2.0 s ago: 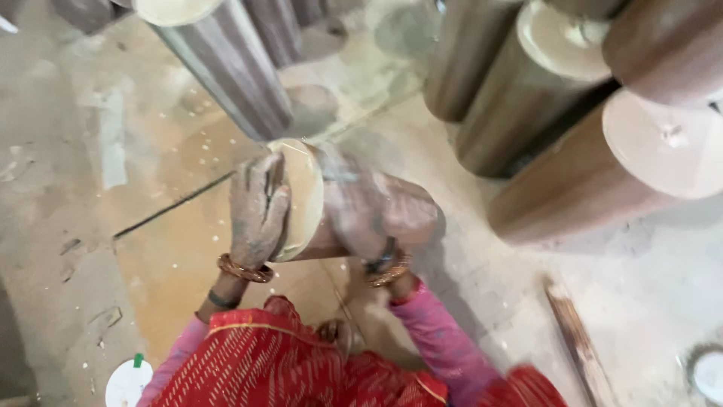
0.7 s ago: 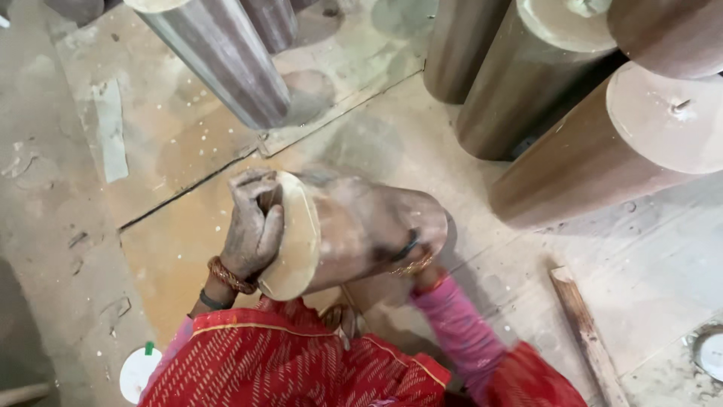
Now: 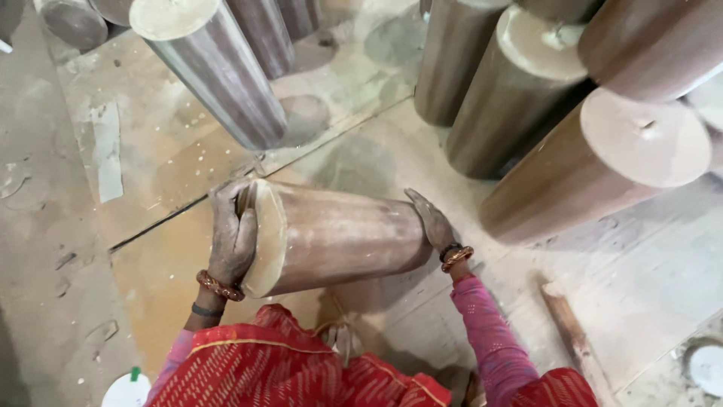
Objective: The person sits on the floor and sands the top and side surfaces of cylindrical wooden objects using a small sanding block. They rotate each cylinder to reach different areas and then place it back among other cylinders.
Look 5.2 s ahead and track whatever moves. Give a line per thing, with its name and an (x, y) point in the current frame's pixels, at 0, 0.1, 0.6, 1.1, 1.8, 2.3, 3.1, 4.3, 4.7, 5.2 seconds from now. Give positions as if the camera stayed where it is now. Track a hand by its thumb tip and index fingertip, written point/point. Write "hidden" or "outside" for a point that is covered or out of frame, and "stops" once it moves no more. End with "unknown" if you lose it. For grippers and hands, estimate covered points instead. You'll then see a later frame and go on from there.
brown wooden cylinder: (333, 237) (327, 239) (335, 227) (357, 202) (419, 196) (416, 201) (416, 201) (359, 212) (337, 210) (326, 213)
gray folded sandpaper pad: (413, 200) (404, 199) (416, 197) (469, 196) (526, 181) (478, 197) (468, 206) (400, 183) (322, 177) (387, 185)
left hand: (246, 212)/(247, 184) (242, 215)/(243, 185) (248, 202)/(247, 173) (291, 164)/(284, 142) (433, 153)/(408, 110) (474, 183)/(474, 159) (445, 163)/(449, 158) (341, 201)/(341, 150) (289, 184)/(294, 145) (260, 186)/(262, 150)
right hand: (411, 200)/(403, 186) (402, 202)/(395, 187) (414, 195)/(411, 178) (480, 194)/(461, 171) (542, 177)/(510, 164) (503, 195)/(468, 173) (469, 220)/(469, 181) (404, 193)/(401, 178) (340, 192)/(339, 172) (390, 180)/(401, 164)

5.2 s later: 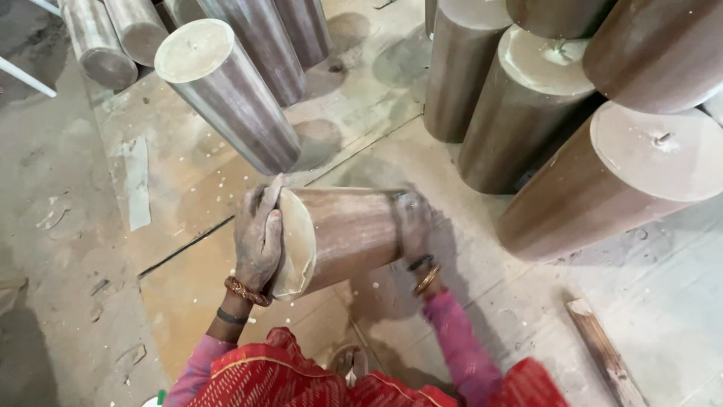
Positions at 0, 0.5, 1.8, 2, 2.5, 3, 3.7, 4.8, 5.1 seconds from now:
brown wooden cylinder: (339, 235) (337, 239) (328, 252) (326, 256) (329, 250) (336, 235) (335, 227) stops
gray folded sandpaper pad: (400, 203) (416, 193) (380, 207) (330, 242) (332, 239) (357, 219) (327, 212) (387, 190) (325, 220)
left hand: (275, 212)/(275, 177) (261, 227)/(263, 190) (244, 239)/(252, 209) (240, 248)/(247, 220) (245, 240)/(255, 212) (257, 212)/(266, 180) (256, 212)/(257, 178) (241, 212)/(239, 179) (254, 217)/(248, 183)
right hand: (403, 199)/(413, 182) (414, 194)/(415, 180) (363, 215)/(376, 180) (321, 255)/(328, 211) (317, 255)/(325, 214) (350, 216)/(363, 183) (327, 217)/(343, 189) (391, 201)/(401, 179) (347, 222)/(351, 196)

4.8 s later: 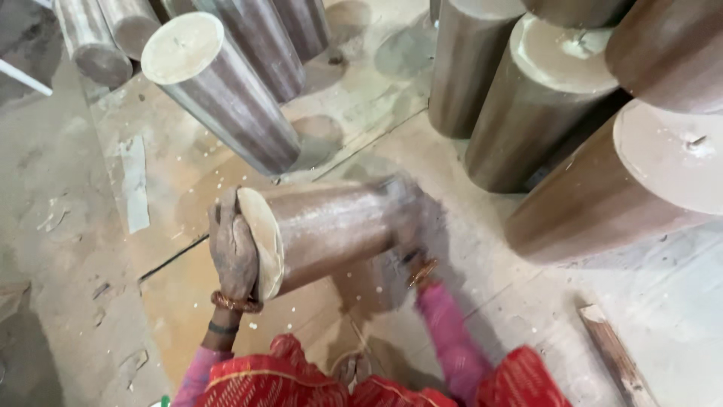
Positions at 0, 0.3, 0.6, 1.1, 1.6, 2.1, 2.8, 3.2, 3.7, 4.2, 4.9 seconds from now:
brown wooden cylinder: (328, 232) (331, 230) (331, 230) (335, 234) (337, 243) (333, 247) (323, 233) (338, 246) (341, 240) stops
gray folded sandpaper pad: (390, 190) (326, 223) (376, 190) (411, 184) (420, 184) (402, 188) (424, 187) (423, 207) (397, 211) (317, 232) (394, 202)
left hand: (238, 218)/(234, 184) (251, 223)/(243, 189) (247, 220)/(239, 185) (254, 228)/(251, 188) (255, 236)/(252, 198) (248, 241)/(248, 205) (236, 228)/(231, 199) (259, 234)/(243, 205) (267, 213)/(251, 186) (271, 215)/(254, 193) (264, 220)/(247, 196)
right hand: (395, 202)/(405, 178) (348, 224)/(352, 197) (380, 198)/(386, 170) (404, 193)/(394, 169) (412, 180)/(415, 171) (400, 197)/(406, 171) (419, 176)/(433, 176) (412, 204)/(420, 187) (401, 222)/(407, 201) (332, 244)/(343, 214) (404, 212)/(407, 190)

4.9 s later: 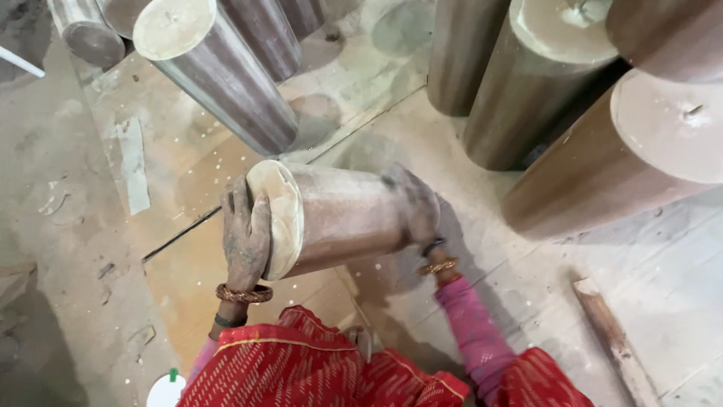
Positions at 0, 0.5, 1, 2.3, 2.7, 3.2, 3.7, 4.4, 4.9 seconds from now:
brown wooden cylinder: (337, 217) (345, 221) (348, 215) (326, 211) (328, 216) (325, 210) (323, 209) (330, 205) (336, 204)
gray folded sandpaper pad: (393, 181) (348, 182) (300, 204) (391, 195) (289, 223) (342, 200) (407, 193) (326, 203) (399, 179)
left hand: (264, 199)/(246, 175) (274, 201)/(255, 176) (283, 198)/(259, 171) (249, 197)/(239, 177) (243, 214)/(235, 196) (250, 207)/(237, 188) (253, 203)/(247, 193) (260, 198)/(248, 187) (260, 190)/(240, 175)
right hand: (403, 191)/(406, 169) (374, 203)/(373, 178) (329, 213)/(325, 184) (394, 203)/(400, 179) (309, 242)/(314, 208) (346, 224)/(369, 182) (409, 197)/(421, 175) (340, 215)/(342, 188) (402, 184)/(404, 162)

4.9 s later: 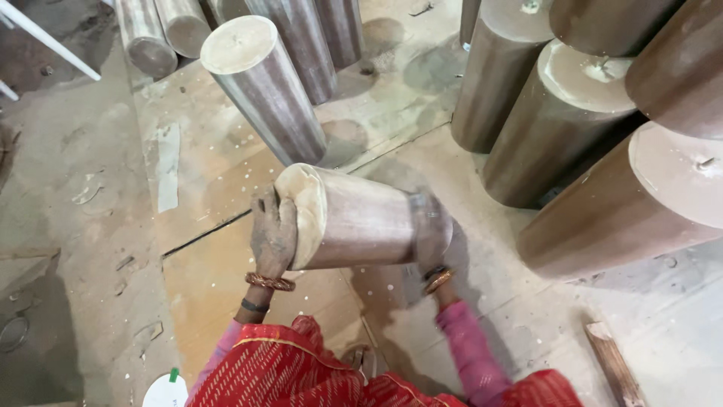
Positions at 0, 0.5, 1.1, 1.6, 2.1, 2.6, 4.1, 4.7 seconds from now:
brown wooden cylinder: (356, 222) (364, 226) (366, 241) (349, 254) (358, 255) (361, 258) (345, 238) (344, 231)
gray folded sandpaper pad: (418, 205) (439, 206) (442, 208) (403, 214) (328, 226) (299, 221) (436, 206) (429, 205)
left hand: (287, 200)/(271, 184) (299, 204)/(284, 180) (289, 224)/(282, 186) (276, 237)/(273, 197) (287, 237)/(283, 197) (289, 240)/(282, 204) (265, 220)/(259, 198) (273, 215)/(257, 197)
right hand: (421, 210)/(425, 190) (443, 203)/(439, 186) (444, 200)/(438, 187) (415, 226)/(412, 205) (351, 254)/(347, 229) (333, 253)/(325, 227) (434, 221)/(441, 203) (414, 222)/(421, 206)

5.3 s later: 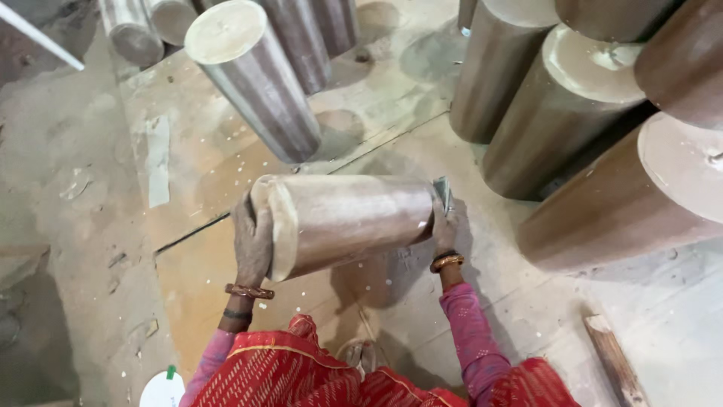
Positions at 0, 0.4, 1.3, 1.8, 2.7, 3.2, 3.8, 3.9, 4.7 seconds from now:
brown wooden cylinder: (342, 219) (351, 244) (368, 243) (358, 243) (367, 248) (375, 247) (375, 242) (351, 243) (351, 247)
gray folded sandpaper pad: (442, 193) (437, 206) (308, 215) (407, 211) (363, 211) (326, 208) (319, 215) (414, 213) (425, 206)
left hand: (266, 204)/(251, 187) (273, 219)/(263, 198) (300, 216)/(290, 181) (288, 205)/(279, 180) (296, 213)/(290, 180) (311, 219)/(301, 183) (306, 214)/(300, 178) (281, 213)/(280, 183) (271, 220)/(267, 192)
right hand: (438, 196)/(444, 201) (437, 218)/(443, 196) (324, 246)/(316, 220) (406, 224)/(401, 208) (377, 232)/(372, 213) (354, 235)/(346, 217) (342, 244)/(340, 211) (421, 228)/(420, 211) (428, 219)/(427, 199)

